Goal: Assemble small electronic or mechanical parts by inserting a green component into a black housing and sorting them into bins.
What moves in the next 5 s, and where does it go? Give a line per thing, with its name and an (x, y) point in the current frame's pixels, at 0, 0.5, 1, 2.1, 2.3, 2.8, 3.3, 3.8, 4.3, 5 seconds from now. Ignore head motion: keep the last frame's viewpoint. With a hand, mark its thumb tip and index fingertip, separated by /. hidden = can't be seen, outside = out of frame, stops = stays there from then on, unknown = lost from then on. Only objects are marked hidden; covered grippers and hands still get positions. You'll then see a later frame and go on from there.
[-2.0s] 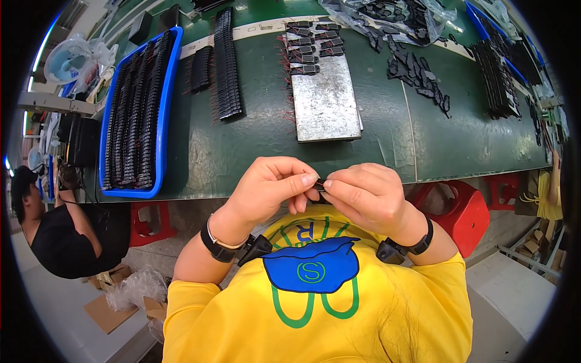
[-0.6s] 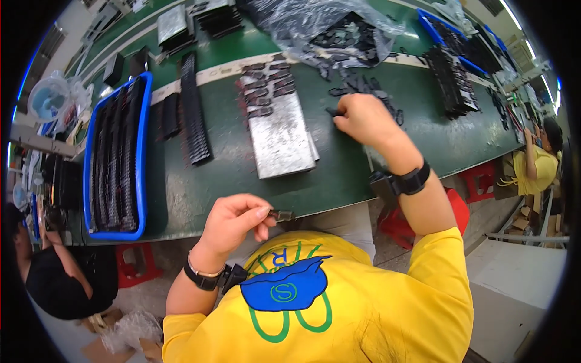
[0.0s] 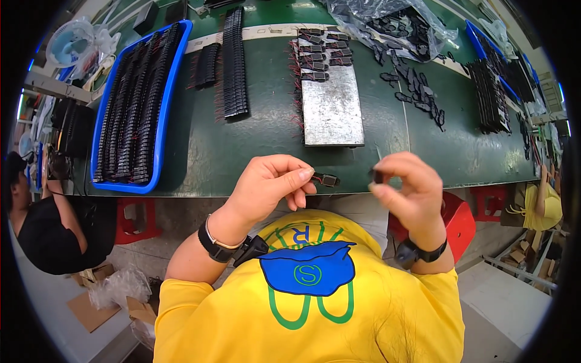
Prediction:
black housing with red wires: (326, 180) (325, 187) (325, 189) (322, 200) (322, 203) (326, 196) (326, 194) (328, 196) (328, 198) (232, 111)
black plastic cover: (378, 177) (332, 188) (330, 189) (323, 198) (323, 201) (327, 194) (328, 192) (330, 194) (329, 197) hidden
left hand: (305, 170)/(312, 173) (311, 177)/(319, 180) (309, 181)/(319, 184) (310, 204)/(312, 196) (315, 206)/(315, 197) (316, 205)/(318, 193) (304, 195)/(312, 191) (309, 201)/(311, 191) (315, 204)/(318, 192) (229, 131)/(230, 124)
right hand: (379, 181)/(383, 164) (340, 197)/(341, 184) (340, 197)/(340, 183) (330, 210)/(332, 194) (330, 209)/(333, 198) (332, 202)/(331, 192) (335, 201)/(332, 191) (335, 202)/(331, 192) (332, 203)/(333, 192) (318, 201)/(320, 190)

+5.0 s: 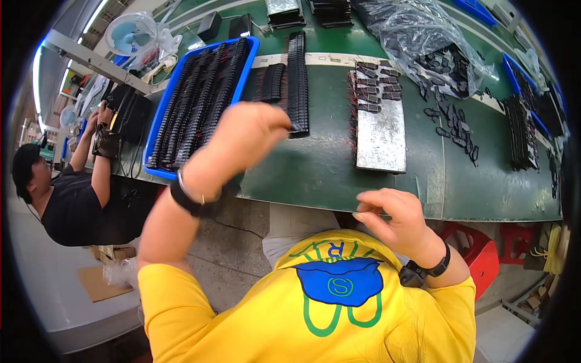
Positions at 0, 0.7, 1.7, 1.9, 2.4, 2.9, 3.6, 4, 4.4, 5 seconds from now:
black housing with red wires: (369, 108) (369, 108) (357, 189) (357, 195) (358, 201) (354, 204) (357, 203) (358, 205) (349, 205) (341, 210)
left hand: (288, 145)/(289, 139) (258, 105)/(256, 101) (348, 180)/(353, 177) (346, 187)/(350, 183) (345, 208)/(351, 200) (340, 205)/(347, 197) (345, 199)/(350, 196) (345, 198)/(348, 201) (328, 195)/(333, 193) (320, 197)/(325, 195)
right hand: (358, 217)/(361, 207) (388, 124)/(392, 114) (362, 195)/(366, 180) (362, 204)/(367, 190) (359, 211)/(363, 192) (359, 211)/(362, 202) (365, 212)/(366, 206) (364, 217)/(367, 207) (444, 144)/(449, 132) (439, 142)/(437, 134)

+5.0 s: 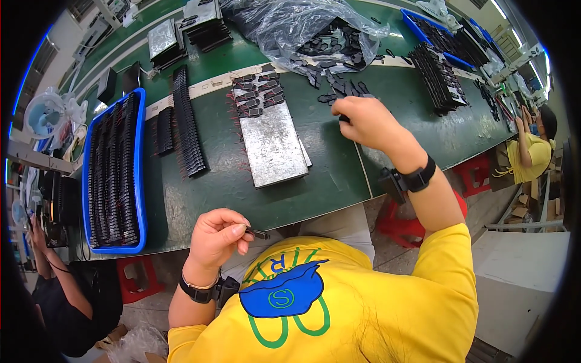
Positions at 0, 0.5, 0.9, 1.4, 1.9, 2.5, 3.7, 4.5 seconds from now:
black housing with red wires: (259, 234) (262, 238) (267, 218) (273, 213) (275, 218) (275, 217) (273, 224) (268, 222)
black plastic cover: (344, 118) (349, 153) (347, 148) (305, 212) (281, 219) (278, 217) (273, 222) (268, 220)
left hand: (237, 227)/(242, 223) (243, 230)/(248, 227) (245, 215)/(251, 212) (251, 212)/(257, 208) (258, 213)/(266, 210) (258, 216)/(265, 212) (261, 233)/(261, 221) (254, 227)/(254, 218)
right hand: (345, 124)/(340, 117) (358, 153)/(351, 141) (355, 152)/(349, 141) (315, 216)/(310, 199) (292, 224)/(287, 212) (289, 221)/(283, 210) (286, 223)/(281, 215) (278, 228)/(277, 213)

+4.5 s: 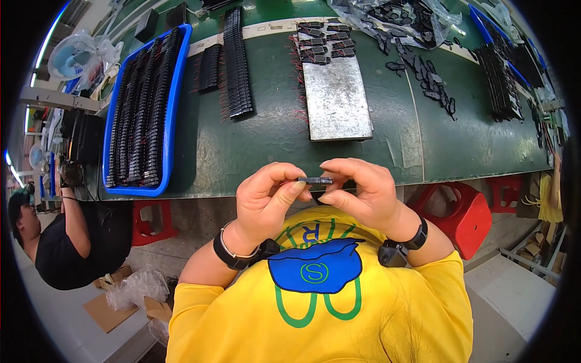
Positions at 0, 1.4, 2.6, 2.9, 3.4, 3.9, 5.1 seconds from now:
black housing with red wires: (316, 181) (307, 193) hidden hidden hidden hidden hidden
black plastic cover: (317, 180) (308, 192) hidden hidden hidden hidden hidden
black housing with red wires: (316, 60) (316, 60) (316, 60) (317, 57) (318, 115) (317, 170) (316, 177)
left hand: (298, 184)/(301, 175) (296, 194)/(296, 186) (197, 96)/(198, 94) (226, 135)/(223, 122) (280, 142)/(285, 129) (304, 160)/(309, 159) (300, 177)/(309, 171)
right hand: (326, 191)/(329, 174) (313, 199)/(317, 190) (367, 137)/(372, 128) (334, 64)/(337, 51) (327, 123)/(329, 108) (324, 178)/(319, 160) (331, 187)/(326, 178)

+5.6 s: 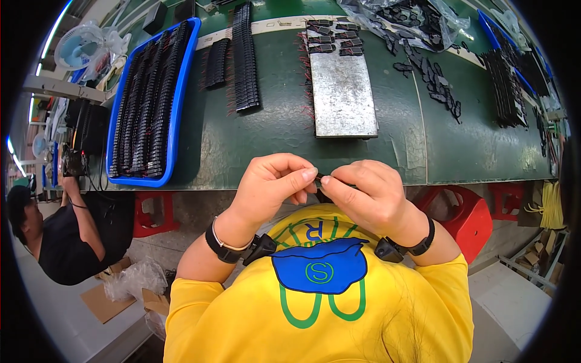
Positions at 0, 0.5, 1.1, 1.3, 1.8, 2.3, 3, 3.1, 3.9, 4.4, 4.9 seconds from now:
black housing with red wires: (321, 179) (316, 195) (306, 188) (309, 192) (309, 191) (309, 192) (318, 172) (317, 174) (319, 181) stops
black plastic cover: hidden hidden hidden hidden hidden hidden (426, 100) (423, 116) (327, 183) stops
black plastic cover: (403, 67) (403, 67) (392, 59) (407, 98) (407, 95) (426, 126) stops
left hand: (308, 171)/(313, 172) (297, 183)/(300, 185) (285, 178)/(290, 178) (288, 180)/(293, 181) (287, 180)/(292, 182) (287, 182)/(292, 183) (293, 165)/(297, 168) (293, 167)/(297, 170) (308, 171)/(316, 176) stops
right hand: (335, 188)/(331, 182) (387, 139)/(393, 121) (389, 70)/(389, 53) (410, 110)/(405, 89) (407, 103)/(406, 88) (423, 96)/(422, 86) (427, 112)/(425, 96) (422, 129)/(422, 111) (342, 193)/(338, 176) stops

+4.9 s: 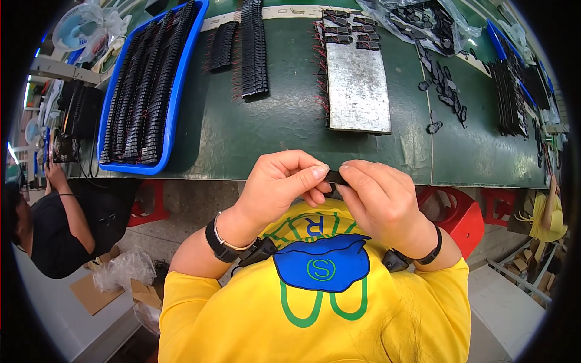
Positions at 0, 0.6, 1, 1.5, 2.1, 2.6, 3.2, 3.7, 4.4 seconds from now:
black housing with red wires: (332, 177) (326, 176) (324, 184) (325, 185) (320, 175) (329, 185) (226, 76) hidden hidden
black plastic cover: (338, 177) (328, 175) (325, 182) (326, 184) (322, 174) (330, 184) hidden hidden hidden
black housing with red wires: (368, 45) (368, 45) (368, 45) (368, 45) (368, 45) (368, 45) (368, 45) (368, 45) (345, 136)
left hand: (318, 168)/(326, 172) (320, 187)/(321, 175) (309, 189)/(311, 178) (310, 189)/(309, 180) (303, 178)/(305, 168) (306, 183)/(315, 172) (214, 77)/(214, 76) (214, 80)/(212, 71) (325, 138)/(331, 133)
right hand: (349, 187)/(348, 171) (342, 185)/(342, 169) (334, 199)/(332, 176) (331, 192)/(337, 178) (325, 186)/(332, 166) (328, 192)/(332, 182) (346, 174)/(350, 164) (387, 67)/(390, 55) (359, 144)/(366, 128)

